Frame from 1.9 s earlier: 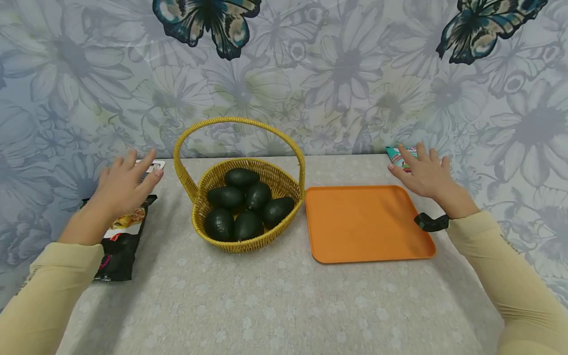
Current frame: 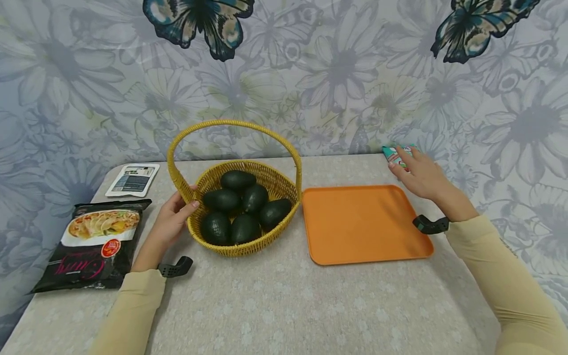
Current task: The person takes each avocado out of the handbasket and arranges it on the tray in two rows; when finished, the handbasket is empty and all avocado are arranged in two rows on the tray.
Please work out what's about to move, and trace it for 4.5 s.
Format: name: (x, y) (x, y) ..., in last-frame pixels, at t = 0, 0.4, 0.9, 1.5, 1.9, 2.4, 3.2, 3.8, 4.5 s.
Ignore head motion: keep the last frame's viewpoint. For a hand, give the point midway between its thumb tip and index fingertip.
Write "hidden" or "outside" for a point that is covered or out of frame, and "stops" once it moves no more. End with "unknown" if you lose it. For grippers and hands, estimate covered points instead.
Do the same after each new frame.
right hand: (385, 154) (382, 154) (355, 165) (314, 189) (276, 211) (248, 204) (240, 191) (237, 195) (238, 196)

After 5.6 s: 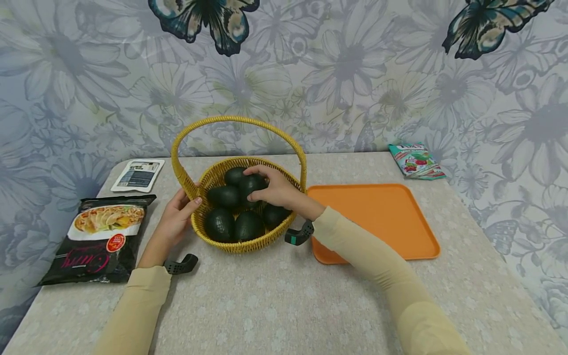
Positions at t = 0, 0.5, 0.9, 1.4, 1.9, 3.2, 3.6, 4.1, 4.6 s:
dark green avocado: (252, 189) (253, 186) (257, 195) (273, 209) (307, 217) (319, 194) stops
right hand: (239, 186) (242, 180) (244, 189) (262, 203) (296, 211) (307, 188) (308, 190) (308, 186) (309, 184)

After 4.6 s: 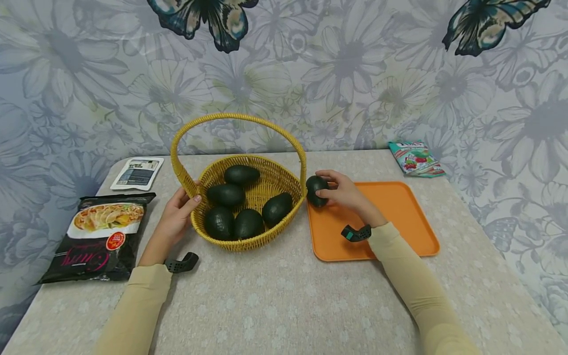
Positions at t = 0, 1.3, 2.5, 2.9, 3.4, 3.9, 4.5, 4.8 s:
right hand: (309, 182) (322, 168) (262, 199) (254, 200) (258, 208) (266, 213) (253, 208) (249, 203)

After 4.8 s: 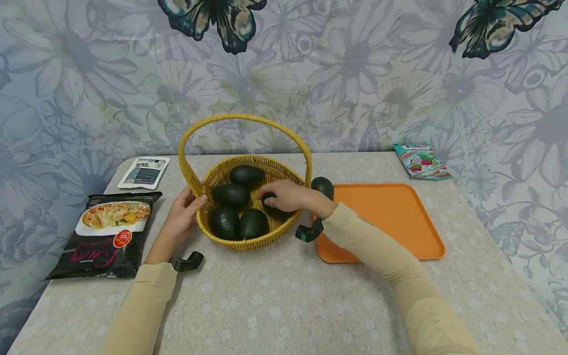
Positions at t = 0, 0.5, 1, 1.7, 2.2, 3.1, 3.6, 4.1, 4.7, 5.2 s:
dark green avocado: (276, 205) (274, 205) (273, 202) (272, 199) (270, 198) (285, 207) (312, 214) (336, 211) (353, 191) (360, 191)
right hand: (254, 203) (256, 205) (254, 201) (253, 196) (251, 194) (271, 197) (298, 207) (324, 201) (344, 180) (349, 179)

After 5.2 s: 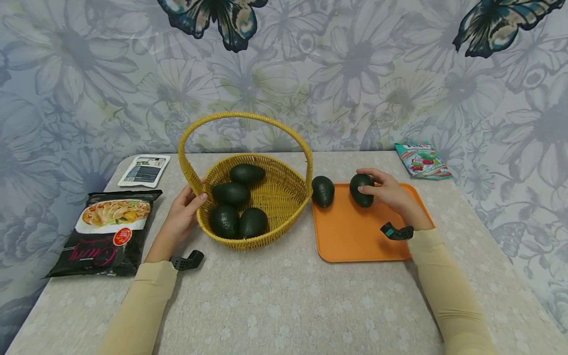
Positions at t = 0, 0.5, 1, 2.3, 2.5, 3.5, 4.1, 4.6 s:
right hand: (350, 179) (351, 179) (352, 177) (351, 178) (350, 178) (359, 175) (369, 170) (374, 161)

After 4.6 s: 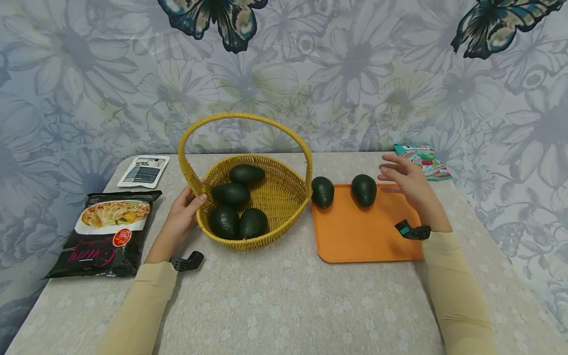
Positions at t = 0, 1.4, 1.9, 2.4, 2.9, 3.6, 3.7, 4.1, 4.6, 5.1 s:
right hand: (373, 161) (293, 192) (257, 203) (237, 213) (233, 218) (236, 219) (234, 219) (234, 218) (234, 217) (236, 208)

